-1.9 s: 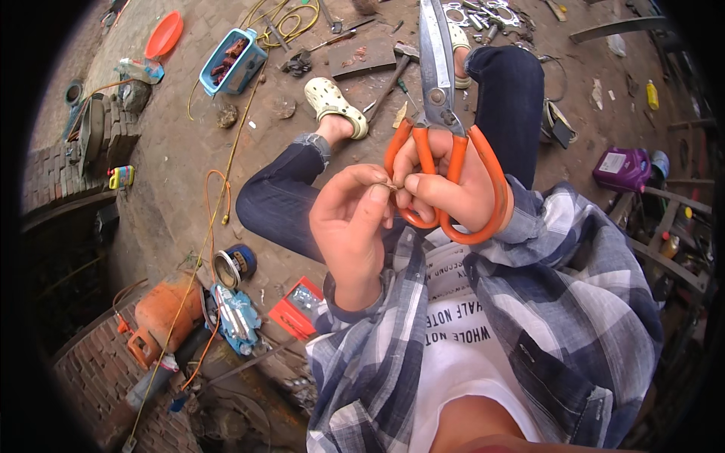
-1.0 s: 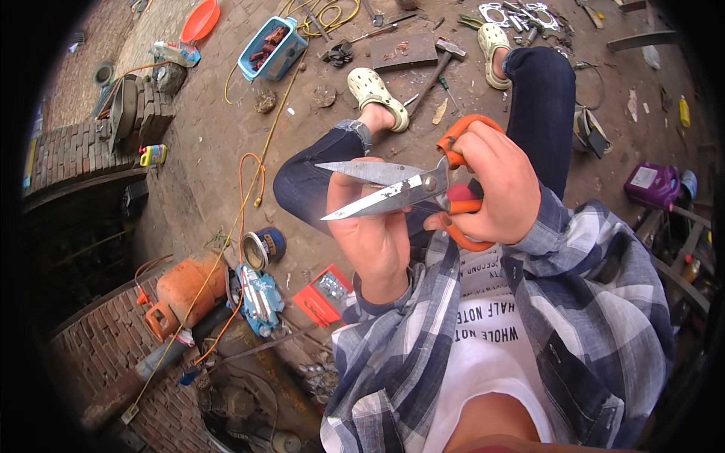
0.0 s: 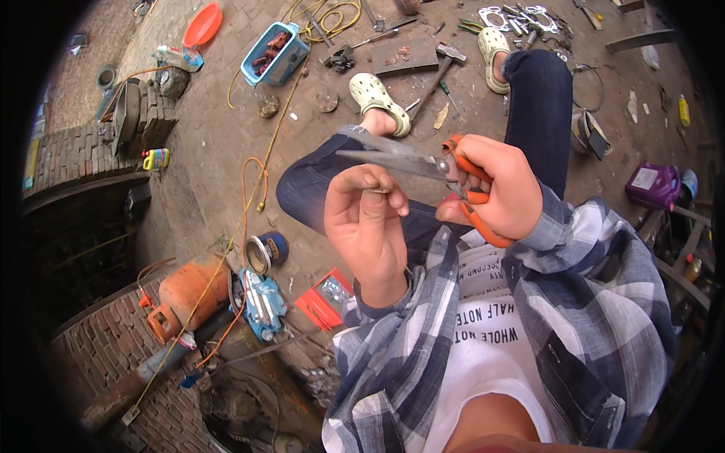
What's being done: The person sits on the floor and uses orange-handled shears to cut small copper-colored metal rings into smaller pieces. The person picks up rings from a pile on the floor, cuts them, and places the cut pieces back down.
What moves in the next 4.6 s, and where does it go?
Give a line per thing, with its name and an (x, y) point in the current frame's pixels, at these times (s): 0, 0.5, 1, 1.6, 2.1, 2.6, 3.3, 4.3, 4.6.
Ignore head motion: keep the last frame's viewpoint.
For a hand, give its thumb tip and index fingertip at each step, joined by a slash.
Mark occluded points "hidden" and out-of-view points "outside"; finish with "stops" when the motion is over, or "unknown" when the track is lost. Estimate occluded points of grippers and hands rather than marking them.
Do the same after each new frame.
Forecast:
orange-handled shears: (442, 170) (430, 188) (431, 187) (432, 185) (432, 182) (451, 143) (511, 123) (501, 124) (490, 133)
small copper ring: (377, 190) hidden hidden hidden hidden (393, 191) (454, 194) (444, 185) (437, 182)
left hand: (373, 192)/(369, 176) (371, 191)/(360, 179) (368, 192)/(358, 176) (365, 191)/(357, 176) (368, 188)/(360, 170) (389, 194)/(384, 183) (448, 203)/(436, 183) (433, 192)/(427, 179) (429, 188)/(426, 179)
right hand: (438, 217)/(469, 173) (439, 223)/(446, 158) (441, 218)/(450, 153) (441, 220)/(453, 155) (438, 217)/(461, 163) (441, 195)/(455, 184) (477, 190)/(471, 190) (467, 186)/(462, 189) (459, 185)/(453, 184)

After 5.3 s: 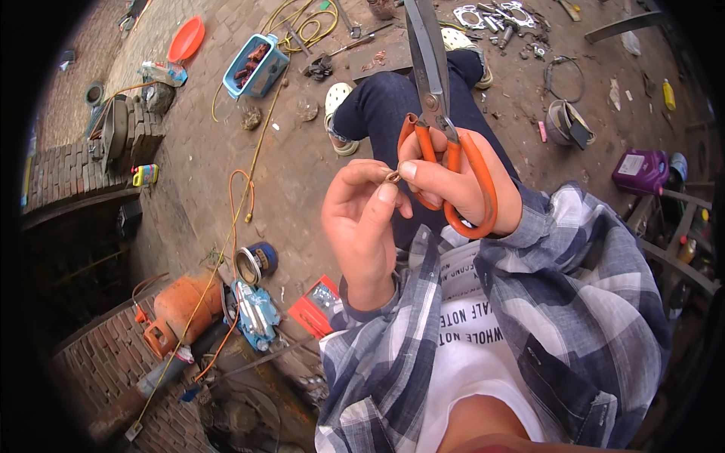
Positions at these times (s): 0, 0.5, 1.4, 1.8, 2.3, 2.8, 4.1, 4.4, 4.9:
orange-handled shears: (435, 113) (451, 111) (414, 145) (411, 144) (405, 145) (403, 141) (372, 111) (394, 102) (385, 117)
small copper ring: (393, 177) (419, 170) (347, 179) (345, 175) hidden hidden (350, 180) (358, 175) (367, 187)
left hand: (385, 184)/(386, 172) (404, 172)/(415, 165) (328, 197)/(342, 177) (332, 197)/(331, 177) (329, 197)/(330, 177) (324, 192)/(331, 168) (340, 189)/(346, 180) (352, 190)/(348, 178) (330, 190)/(339, 180)
right hand: (408, 170)/(406, 176) (432, 163)/(428, 171) (414, 178)/(416, 119) (410, 183)/(411, 125) (403, 186)/(413, 130) (402, 188)/(414, 124) (357, 176)/(360, 170) (369, 172)/(369, 167) (374, 188)/(372, 177)

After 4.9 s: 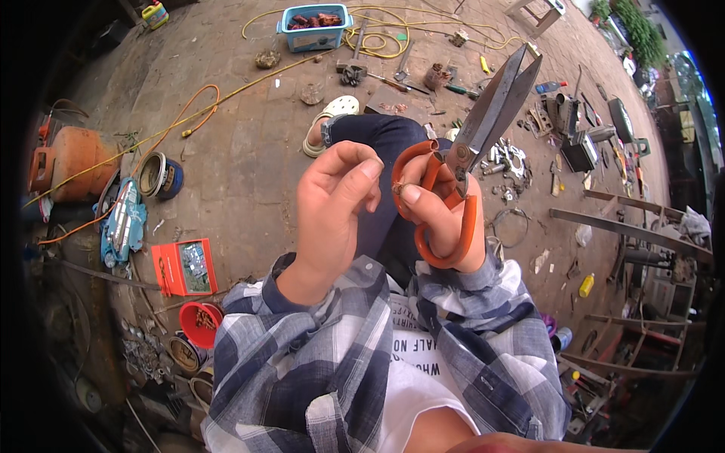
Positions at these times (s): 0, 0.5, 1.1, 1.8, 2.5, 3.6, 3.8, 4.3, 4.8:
orange-handled shears: (461, 157) (465, 151) (462, 160) (472, 158) (491, 177) (418, 219) (419, 215) (416, 211) (414, 207)
small copper ring: (399, 188) (398, 179) (391, 180) (409, 186) (410, 200) hidden hidden hidden hidden
left hand: (369, 166)/(376, 165) (372, 179)/(376, 162) (384, 187)/(385, 182) (398, 193)/(393, 182) (401, 205)/(392, 189) (366, 227)/(357, 208) (361, 216)/(346, 195) (346, 197)/(335, 188) (342, 193)/(333, 179)
right hand: (406, 194)/(407, 185) (409, 182)/(401, 182) (404, 186)/(399, 185) (420, 181)/(414, 193) (427, 196)/(417, 195) (399, 236)/(432, 185) (397, 232)/(435, 182) (398, 232)/(436, 183) (396, 224)/(435, 184)

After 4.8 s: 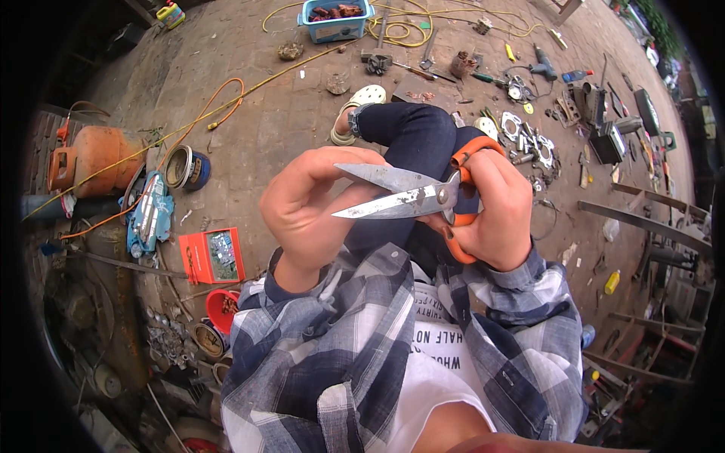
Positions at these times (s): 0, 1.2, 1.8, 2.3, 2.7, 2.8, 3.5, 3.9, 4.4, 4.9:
orange-handled shears: (442, 196) (442, 189) (439, 187) (439, 186) (442, 187) (442, 187) (436, 181) (457, 162) (461, 131) (457, 125)
small copper ring: hidden hidden hidden hidden hidden hidden hidden (384, 156) (406, 161) (420, 181)
left hand: (369, 181)/(360, 167) (367, 176)/(355, 156) (364, 171)/(353, 154) (372, 181)/(365, 151) (373, 169)/(362, 151) (371, 168)/(358, 151) (363, 162)/(351, 146) (371, 160)/(366, 139) (395, 167)/(392, 147) (406, 186)/(410, 174)
right hand: (423, 212)/(463, 172) (418, 210)/(469, 174) (421, 207)/(463, 165) (419, 210)/(469, 177) (421, 217)/(464, 161) (421, 217)/(463, 161) (421, 210)/(459, 158) (425, 198)/(453, 164) (418, 165)/(416, 161) (438, 173)/(435, 182)

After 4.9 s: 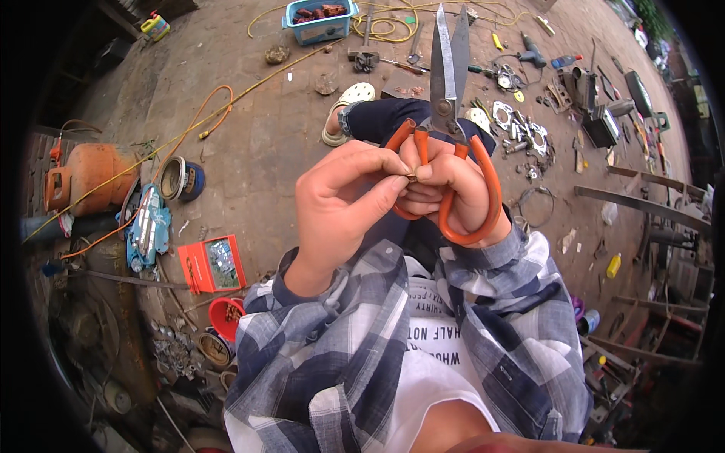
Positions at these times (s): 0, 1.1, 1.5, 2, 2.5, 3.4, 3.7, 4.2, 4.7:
orange-handled shears: (445, 118) (461, 126) (467, 132) (423, 168) (422, 162) (417, 167) (413, 168) (413, 165) (406, 160)
left hand: (398, 183)/(400, 170) (400, 176)/(407, 162) (395, 171)/(403, 159) (366, 171)/(361, 148) (356, 166)/(361, 150) (348, 172)/(357, 157) (347, 171)/(355, 154) (340, 164)/(349, 145) (336, 167)/(344, 144)
right hand: (428, 168)/(426, 177) (431, 171)/(421, 183) (425, 171)/(420, 172) (405, 189)/(450, 154) (412, 184)/(447, 141) (406, 199)/(441, 149) (404, 201)/(440, 151) (404, 191)/(440, 140) (397, 189)/(433, 139)

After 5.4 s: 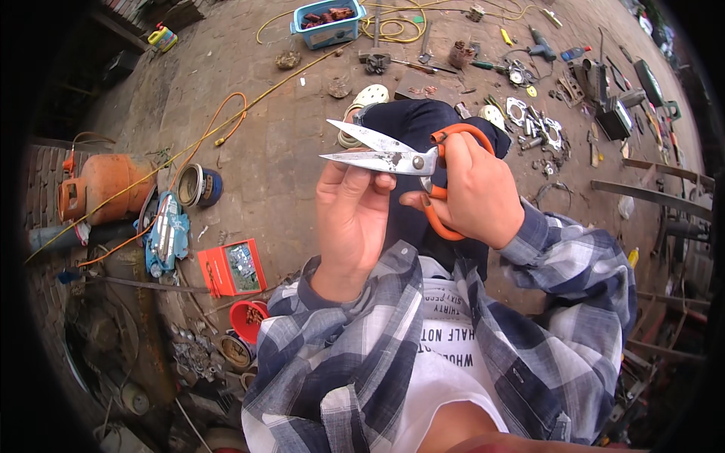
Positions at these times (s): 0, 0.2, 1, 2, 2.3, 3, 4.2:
orange-handled shears: (419, 163) (420, 163) (416, 155) (409, 159) (407, 157) (407, 147) (423, 111)
left hand: (357, 170)/(365, 153) (358, 169)/(365, 153) (350, 162)/(360, 149) (350, 167)/(353, 155) (346, 163)/(353, 153) (344, 155)/(353, 147) (357, 166)/(372, 160)
right hand: (410, 203)/(446, 148) (412, 206)/(448, 152) (415, 193)/(445, 142) (409, 195)/(439, 146) (412, 190)/(439, 145) (413, 176)/(439, 128) (394, 152)/(397, 162)

